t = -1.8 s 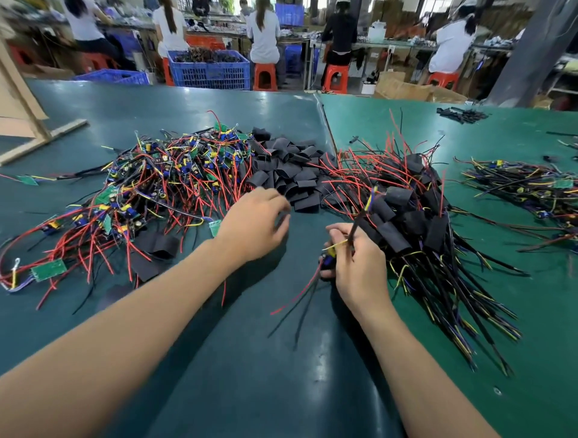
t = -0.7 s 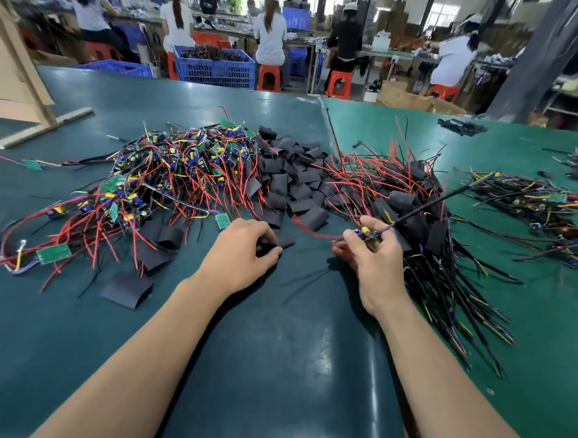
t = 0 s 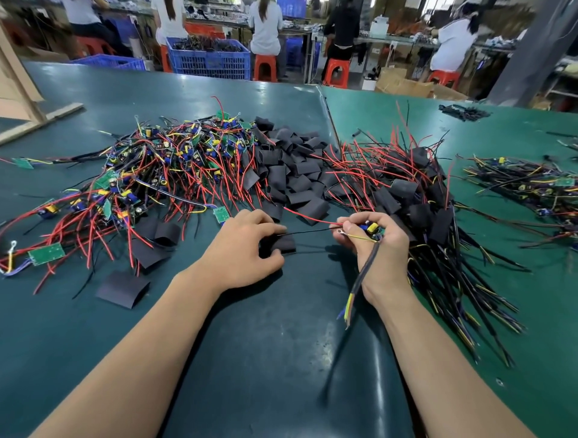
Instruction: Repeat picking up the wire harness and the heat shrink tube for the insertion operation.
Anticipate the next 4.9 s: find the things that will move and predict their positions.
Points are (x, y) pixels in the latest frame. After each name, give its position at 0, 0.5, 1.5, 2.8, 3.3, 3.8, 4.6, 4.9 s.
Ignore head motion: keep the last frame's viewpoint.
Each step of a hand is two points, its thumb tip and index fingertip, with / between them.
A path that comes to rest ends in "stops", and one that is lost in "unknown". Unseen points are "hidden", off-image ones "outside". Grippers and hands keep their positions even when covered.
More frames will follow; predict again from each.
wire harness with circuit board: (372, 230) (385, 228) (382, 232) (383, 229) (348, 229) (323, 235) stops
black heat shrink tube: (282, 244) (278, 222) (278, 220) (285, 228) (301, 233) (300, 241) (298, 236) (300, 236)
left hand: (282, 250)/(285, 228) (276, 233)/(278, 209) (277, 233)/(276, 209) (285, 240)/(280, 216) (298, 246)/(299, 222) (297, 254)/(308, 225) (295, 246)/(297, 222) (299, 249)/(298, 219)
right hand: (343, 224)/(351, 223) (358, 219)/(366, 218) (351, 228)/(359, 225) (350, 224)/(360, 219) (332, 230)/(348, 212) (328, 230)/(332, 225) (322, 239)/(326, 234) (330, 236)/(332, 232)

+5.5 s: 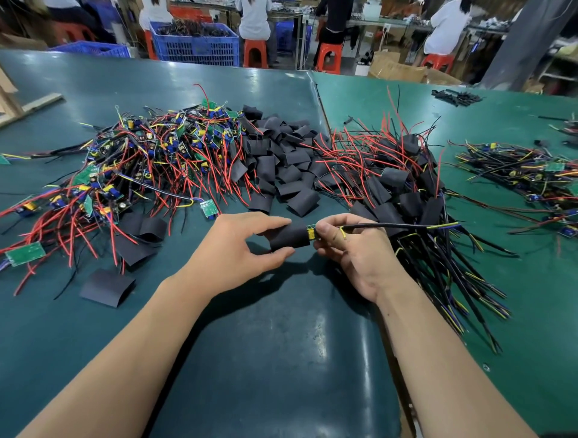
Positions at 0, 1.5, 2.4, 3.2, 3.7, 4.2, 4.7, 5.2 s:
wire harness with circuit board: (312, 233) (307, 239) (304, 246) (301, 239) (303, 233) (303, 230) (431, 207) (413, 239)
black heat shrink tube: (289, 236) (282, 243) (286, 250) (282, 244) (283, 241) (282, 238) (427, 195) (411, 228)
left hand: (291, 248)/(290, 219) (295, 248)/(294, 222) (295, 256)/(294, 223) (307, 249)/(300, 212) (299, 252)/(298, 209) (299, 257)/(295, 206) (273, 208)/(259, 176) (234, 209)/(227, 198)
right hand: (314, 226)/(320, 228) (309, 232)/(317, 232) (303, 243)/(308, 239) (301, 235)/(304, 228) (300, 231)/(306, 229) (297, 235)/(298, 224) (405, 194)/(391, 191) (359, 195)/(320, 236)

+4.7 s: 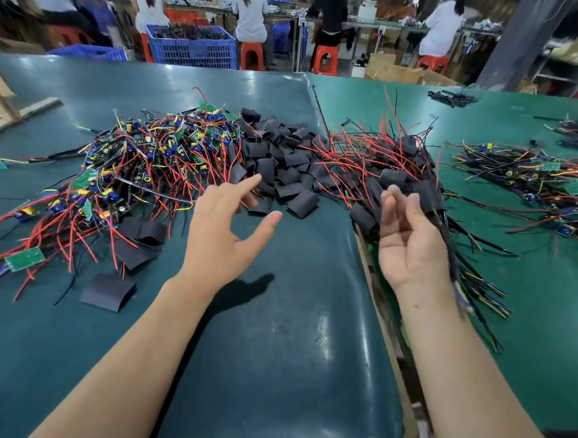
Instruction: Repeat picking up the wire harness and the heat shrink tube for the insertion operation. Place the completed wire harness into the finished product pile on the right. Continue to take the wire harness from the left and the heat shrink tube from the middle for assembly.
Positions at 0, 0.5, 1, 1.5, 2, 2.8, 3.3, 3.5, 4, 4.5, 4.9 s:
wire harness with circuit board: (431, 208) (414, 242) stops
black heat shrink tube: (426, 196) (411, 231) stops
wire harness with circuit board: hidden hidden hidden (211, 211) (238, 178) (359, 202) (355, 212) (362, 207) (365, 208) (363, 209) (358, 212)
black heat shrink tube: (259, 207) (259, 207) (259, 207) (259, 207) (259, 207) (263, 212) (251, 230) (252, 216) (255, 209) (251, 209) (247, 209)
left hand: (274, 210)/(259, 179) (234, 211)/(227, 200) (220, 216)/(213, 204) (220, 215)/(205, 200) (234, 189)/(229, 174) (266, 222)/(262, 208) (259, 235)/(254, 215) (259, 224)/(252, 204) (261, 218)/(253, 194) (258, 216)/(250, 192) (257, 214)/(246, 190)
right hand: (405, 195)/(391, 192) (359, 197)/(321, 238) (391, 196)/(377, 207) (296, 246)/(301, 263) (305, 231)/(301, 243) (365, 194)/(368, 192) (350, 204)/(356, 197) (358, 206)/(363, 196) (357, 206)/(361, 197) (354, 206)/(359, 195) (346, 212)/(349, 200)

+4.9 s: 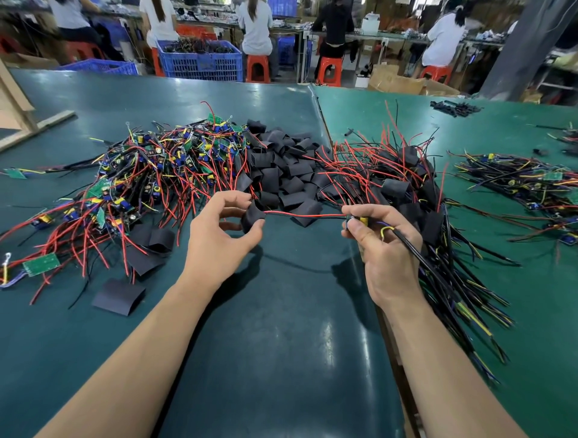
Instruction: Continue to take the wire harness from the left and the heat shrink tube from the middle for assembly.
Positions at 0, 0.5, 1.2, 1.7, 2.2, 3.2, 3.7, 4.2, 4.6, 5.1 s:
wire harness with circuit board: (359, 221) (321, 232) (315, 234) (314, 234) (311, 233) (323, 223) (332, 219) (350, 214) (436, 216) (438, 216)
black heat shrink tube: (252, 218) (285, 239) (290, 246) (290, 240) (293, 234) (312, 223) (322, 218) (340, 212) (430, 210) (432, 210)
left hand: (261, 223)/(251, 199) (288, 254)/(291, 224) (297, 255)/(295, 222) (295, 249)/(293, 221) (297, 242)/(293, 219) (282, 229)/(286, 222) (295, 239)/(289, 198) (264, 213)/(269, 196) (252, 212)/(259, 197) (247, 224)/(237, 208)
right hand: (348, 221)/(350, 209) (318, 240)/(321, 221) (315, 239)/(321, 229) (313, 242)/(318, 232) (314, 239)/(311, 228) (317, 229)/(313, 237) (314, 227)/(315, 236) (342, 208)/(329, 229) (382, 202)/(358, 207) (329, 225)/(319, 235)

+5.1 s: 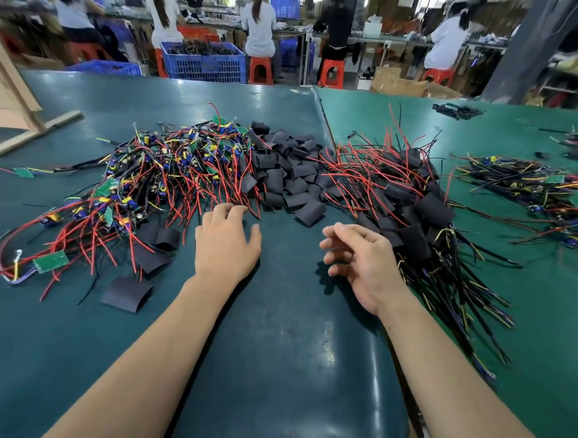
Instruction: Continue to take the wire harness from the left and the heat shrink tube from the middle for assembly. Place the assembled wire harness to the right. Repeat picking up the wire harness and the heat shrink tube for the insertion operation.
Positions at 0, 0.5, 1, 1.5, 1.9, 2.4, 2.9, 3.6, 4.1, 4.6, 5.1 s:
wire harness with circuit board: hidden hidden hidden hidden hidden (285, 227) (335, 233) (347, 227) (336, 237) (338, 230) (385, 232)
black heat shrink tube: hidden hidden hidden hidden hidden hidden hidden (259, 187) (251, 219) (252, 222) (264, 233)
left hand: (252, 223)/(242, 207) (228, 203)/(221, 196) (228, 190)/(229, 199) (241, 179)/(232, 184) (216, 182)/(208, 191) (314, 250)/(310, 269) (270, 211)/(271, 229) (259, 195)/(264, 180) (253, 232)/(258, 209) (255, 235)/(262, 214) (260, 247)/(275, 226)
right hand: (333, 226)/(324, 235) (331, 232)/(323, 241) (332, 231)/(325, 239) (332, 232)/(323, 240) (334, 230)/(324, 239) (309, 252)/(319, 213) (333, 234)/(328, 225) (354, 215)/(350, 212) (334, 228)/(312, 219) (324, 237)/(314, 223) (354, 220)/(347, 224)

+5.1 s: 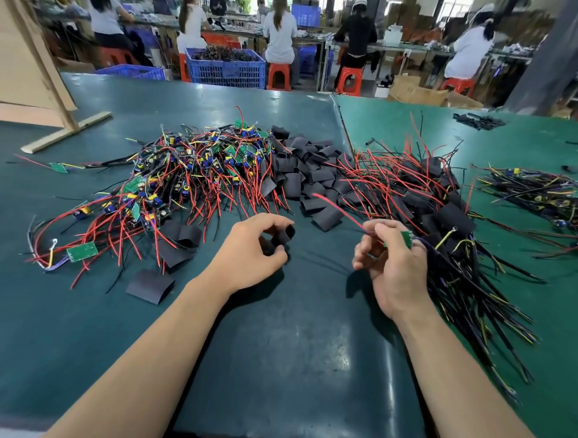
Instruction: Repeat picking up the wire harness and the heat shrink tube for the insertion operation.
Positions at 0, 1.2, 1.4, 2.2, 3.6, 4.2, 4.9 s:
wire harness with circuit board: (404, 239) (380, 245) (371, 247) (350, 235) (344, 232) (340, 236) (339, 242)
black heat shrink tube: (283, 235) (292, 246) (304, 250) (308, 247) (332, 240) (332, 250) (330, 253)
left hand: (278, 248)/(293, 229) (284, 254)/(303, 232) (299, 258)/(315, 235) (305, 257)/(313, 237) (327, 257)/(330, 232) (326, 261)/(328, 239) (325, 255)/(323, 242)
right hand: (373, 226)/(366, 230) (376, 223)/(351, 250) (361, 230)/(348, 235) (337, 242)/(341, 231) (348, 238)/(346, 230) (347, 234)/(348, 236) (347, 241)/(345, 244)

